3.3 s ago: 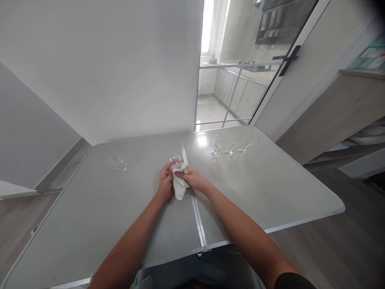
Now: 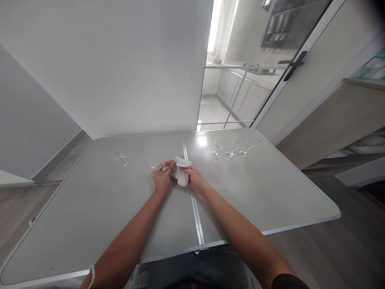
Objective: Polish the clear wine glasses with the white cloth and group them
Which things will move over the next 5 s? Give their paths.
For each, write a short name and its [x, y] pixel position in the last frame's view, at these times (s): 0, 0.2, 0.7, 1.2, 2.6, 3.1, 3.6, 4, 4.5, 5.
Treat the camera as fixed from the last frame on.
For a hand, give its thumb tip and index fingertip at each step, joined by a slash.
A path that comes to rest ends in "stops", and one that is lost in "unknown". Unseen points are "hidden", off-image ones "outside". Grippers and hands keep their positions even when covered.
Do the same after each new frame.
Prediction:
white cloth: [182, 171] [181, 167] [186, 183] [183, 172] [233, 192] [128, 185] [154, 171] [181, 187] [189, 167] [189, 165]
clear wine glass: [161, 168] [161, 169] [159, 164] [175, 165] [229, 162] stops
clear wine glass: [121, 158] [121, 158] [121, 158] [121, 158] [121, 158] [122, 161] [156, 146] [172, 164] [167, 161] [174, 162]
left hand: [174, 163]/[172, 162] [174, 164]/[173, 162] [173, 162]/[173, 161] [183, 169]/[180, 159] [169, 162]/[173, 166] [163, 162]/[169, 167] [163, 163]/[167, 161] [170, 165]/[172, 157] [162, 161]/[163, 157] [173, 164]/[172, 159]
right hand: [180, 167]/[179, 164] [183, 166]/[181, 163] [183, 165]/[182, 174] [185, 169]/[183, 167] [234, 176]/[236, 176] [114, 173]/[112, 156] [149, 151]/[153, 153] [177, 167]/[179, 169] [196, 161]/[196, 157] [190, 162]/[188, 153]

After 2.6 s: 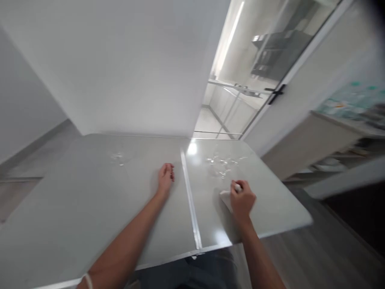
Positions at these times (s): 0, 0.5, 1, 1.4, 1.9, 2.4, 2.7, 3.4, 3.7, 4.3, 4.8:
white cloth: [229, 197] [128, 184] [158, 171] [182, 189] [190, 170] [191, 168] [182, 170] [179, 170] [181, 169] [189, 168] [191, 167]
clear wine glass: [118, 158] [120, 159] [158, 147] [171, 166] [166, 163] [173, 165] [173, 167] [172, 168] [173, 167] [178, 167] [179, 166]
left hand: [171, 164]/[174, 168] [165, 163]/[170, 169] [166, 164]/[168, 163] [173, 166]/[174, 159] [165, 162]/[165, 158] [175, 166]/[173, 161] stops
right hand: [231, 182]/[232, 182] [115, 170]/[115, 152] [155, 151]/[158, 154] [180, 169]/[181, 171] [197, 165]/[196, 161] [193, 166]/[190, 156] [181, 180]/[183, 157] [183, 181]/[176, 162] [184, 178]/[179, 161] [190, 174]/[189, 158] [193, 172]/[192, 159]

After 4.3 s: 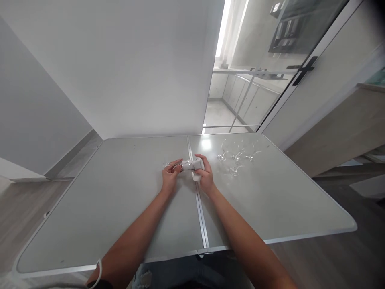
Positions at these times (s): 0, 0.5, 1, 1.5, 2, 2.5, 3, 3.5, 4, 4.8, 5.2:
white cloth: [194, 166] [196, 166] [194, 167] [191, 168] [202, 165] [209, 161] [197, 164] [192, 164] [195, 171] [196, 170] [183, 171]
clear wine glass: [185, 165] [185, 165] [185, 166] [184, 166] [192, 168] [198, 169] [190, 158] [194, 164] [196, 164] [200, 165] [189, 163]
left hand: [180, 166]/[181, 161] [180, 166]/[179, 161] [182, 166]/[182, 162] [181, 166]/[181, 161] [191, 175]/[190, 164] [197, 178]/[200, 179] [186, 168]/[189, 175] [188, 171]/[188, 180] [195, 179]/[190, 185] [193, 182]/[192, 187] [187, 172]/[185, 177]
right hand: [195, 172]/[194, 156] [198, 171]/[196, 158] [197, 172]/[195, 157] [196, 172]/[193, 159] [204, 169]/[204, 158] [209, 165]/[211, 157] [205, 159]/[197, 155] [202, 158]/[193, 163] [195, 167]/[196, 161] [198, 165]/[199, 166] [183, 170]/[187, 162]

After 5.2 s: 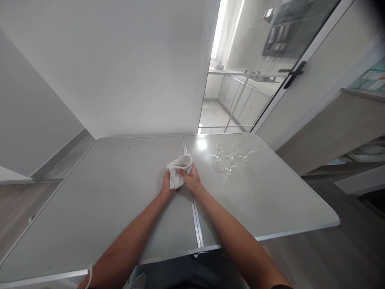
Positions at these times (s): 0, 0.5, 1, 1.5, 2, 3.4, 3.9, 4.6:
white cloth: [178, 171] [185, 171] [180, 182] [181, 183] [183, 172] [180, 175] [180, 183] [185, 187]
clear wine glass: [185, 163] [195, 158] [175, 165] [173, 166] [169, 164] [164, 167] [166, 165] [181, 167]
left hand: [182, 172]/[181, 177] [183, 173]/[185, 177] [173, 165]/[178, 158] [173, 166]/[175, 159] [170, 164]/[169, 157] [174, 165]/[170, 163] [175, 164]/[173, 162] [184, 174]/[186, 163]
right hand: [179, 170]/[182, 162] [192, 160]/[189, 163] [180, 169]/[178, 174] [178, 172]/[176, 176] [189, 162]/[187, 166] [181, 174]/[181, 168] [184, 170]/[186, 177] [182, 174]/[182, 172]

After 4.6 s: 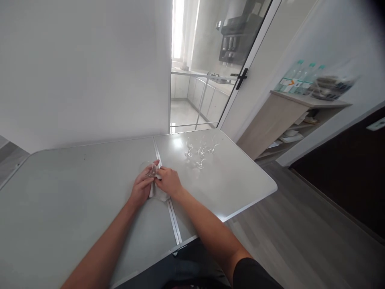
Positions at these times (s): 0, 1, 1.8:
white cloth: [159, 191] [217, 171] [164, 198]
clear wine glass: [150, 172] [215, 158] [212, 160]
left hand: [155, 178]/[156, 166] [152, 173]/[153, 169] [155, 184]/[155, 185]
right hand: [155, 178]/[154, 176] [214, 160]/[214, 161] [157, 183]/[165, 188]

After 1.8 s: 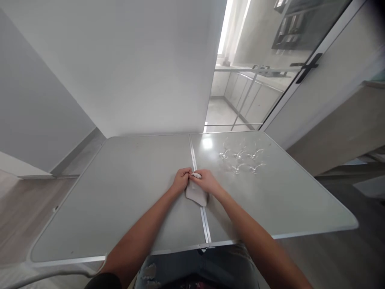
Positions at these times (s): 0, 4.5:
white cloth: [196, 192] [98, 261]
left hand: [189, 176]/[189, 178] outside

